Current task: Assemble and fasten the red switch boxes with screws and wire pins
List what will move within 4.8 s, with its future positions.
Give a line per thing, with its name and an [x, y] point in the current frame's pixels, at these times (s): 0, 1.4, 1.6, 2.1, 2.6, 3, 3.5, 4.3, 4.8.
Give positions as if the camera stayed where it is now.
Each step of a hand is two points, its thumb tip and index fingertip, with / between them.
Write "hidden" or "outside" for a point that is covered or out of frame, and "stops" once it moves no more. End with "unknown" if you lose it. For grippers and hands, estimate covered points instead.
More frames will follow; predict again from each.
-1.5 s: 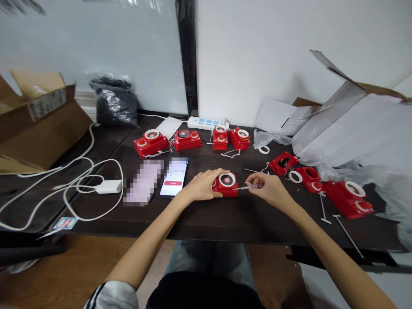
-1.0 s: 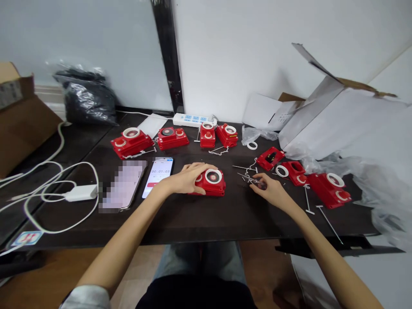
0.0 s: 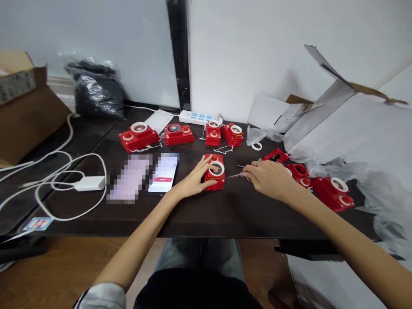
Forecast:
small clear-handled screwdriver: [243, 174] [227, 170] stops
right hand: [246, 173]/[247, 175] [228, 166]/[232, 172] [228, 164]/[230, 169] [230, 167]/[236, 168] [229, 169]/[225, 167] [234, 166]/[232, 169] [232, 166]/[229, 167] [229, 172]/[229, 169] [231, 170]/[232, 170]

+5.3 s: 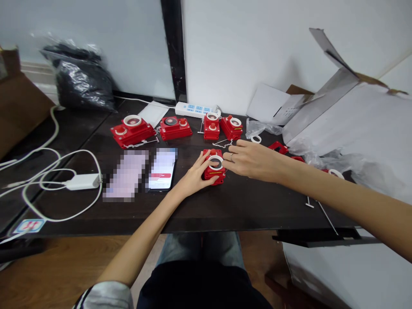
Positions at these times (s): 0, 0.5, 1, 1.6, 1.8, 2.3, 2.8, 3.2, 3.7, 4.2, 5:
small clear-handled screwdriver: [229, 167] [231, 165] [235, 161] [240, 172] [236, 168] [254, 163] [242, 159] [242, 159] [242, 159] [238, 157] [233, 173]
right hand: [232, 164]/[226, 164] [236, 163]/[241, 164] [242, 161]/[239, 160] [232, 174]/[231, 171] [239, 172]/[238, 170] [256, 158]/[251, 162] [238, 159]/[235, 158] [237, 162]/[243, 155] [234, 162]/[241, 152] [237, 160]/[237, 147] [223, 175]/[225, 175]

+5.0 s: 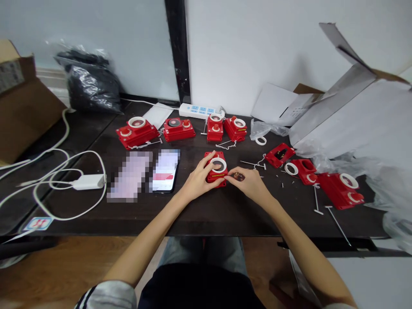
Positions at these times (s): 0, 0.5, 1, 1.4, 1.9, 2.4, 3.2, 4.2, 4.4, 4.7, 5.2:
small clear-handled screwdriver: [236, 176] [233, 176] [231, 174] [252, 172] [249, 162] [247, 161] [239, 165] [240, 169] [237, 167] stops
left hand: [222, 180]/[220, 169] [222, 180]/[221, 170] [221, 180]/[220, 170] [222, 179]/[220, 169] [222, 179]/[220, 169] [222, 179]/[220, 170] [222, 180]/[220, 170] [223, 181]/[221, 160] stops
right hand: [225, 177]/[227, 177] [227, 177]/[227, 178] [226, 178]/[227, 179] [246, 158]/[243, 160] [256, 152]/[253, 152] [252, 152]/[250, 153] [239, 160]/[238, 159] [237, 169]/[242, 171] [242, 164]/[248, 167] [243, 164]/[240, 165] [240, 170]/[240, 167]

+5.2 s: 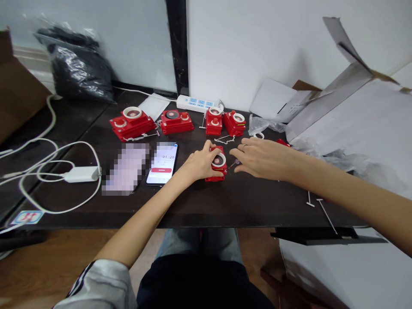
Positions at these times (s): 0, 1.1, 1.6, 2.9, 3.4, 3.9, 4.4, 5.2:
small clear-handled screwdriver: [236, 162] [234, 164] [234, 164] [233, 173] [231, 172] [235, 171] [245, 164] [238, 163]
right hand: [239, 164]/[239, 161] [239, 161]/[241, 164] [242, 160]/[245, 164] [227, 174]/[226, 173] [227, 176]/[226, 172] [230, 174]/[229, 170] [254, 166]/[251, 165] [242, 162]/[247, 166]

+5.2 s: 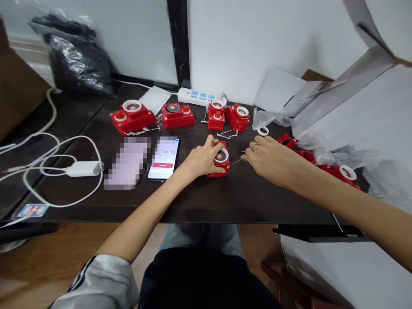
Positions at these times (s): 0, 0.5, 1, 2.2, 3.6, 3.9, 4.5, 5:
red switch box base: [220, 167] [219, 167] [219, 167] [220, 167] [219, 168] [219, 168] [217, 167] [217, 159]
small clear-handled screwdriver: [241, 159] [237, 160] [239, 159] [246, 153] [229, 168] [245, 162] [256, 162] [260, 162]
right hand: [246, 157]/[251, 161] [243, 158]/[243, 160] [243, 159]/[244, 161] [255, 153]/[248, 155] [229, 171]/[227, 167] [241, 163]/[241, 163] [258, 168]/[255, 162] [262, 167]/[260, 162]

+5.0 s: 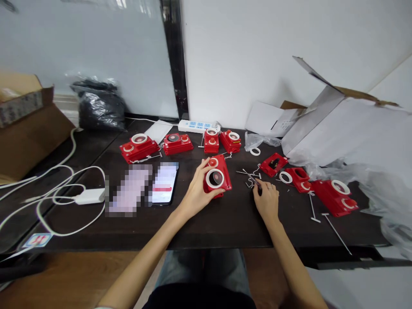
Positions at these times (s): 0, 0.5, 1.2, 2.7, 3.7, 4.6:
red switch box cover with white ring: [216, 174] [205, 217] [212, 222] [213, 217] [212, 203] [212, 203]
red switch box base: [218, 193] [218, 193] [218, 193] [217, 178] [211, 176] [211, 176]
small clear-handled screwdriver: [255, 181] [244, 186] [228, 185] [238, 206] [214, 208] [215, 205]
left hand: [222, 190]/[216, 170] [203, 235]/[209, 212] [201, 239]/[216, 225] [213, 185]/[210, 166] [215, 216]/[211, 197] [215, 215]/[212, 196]
right hand: [257, 186]/[255, 181] [245, 190]/[241, 184] [221, 186]/[220, 185] [232, 205]/[232, 197] [218, 214]/[205, 205] [213, 211]/[214, 194]

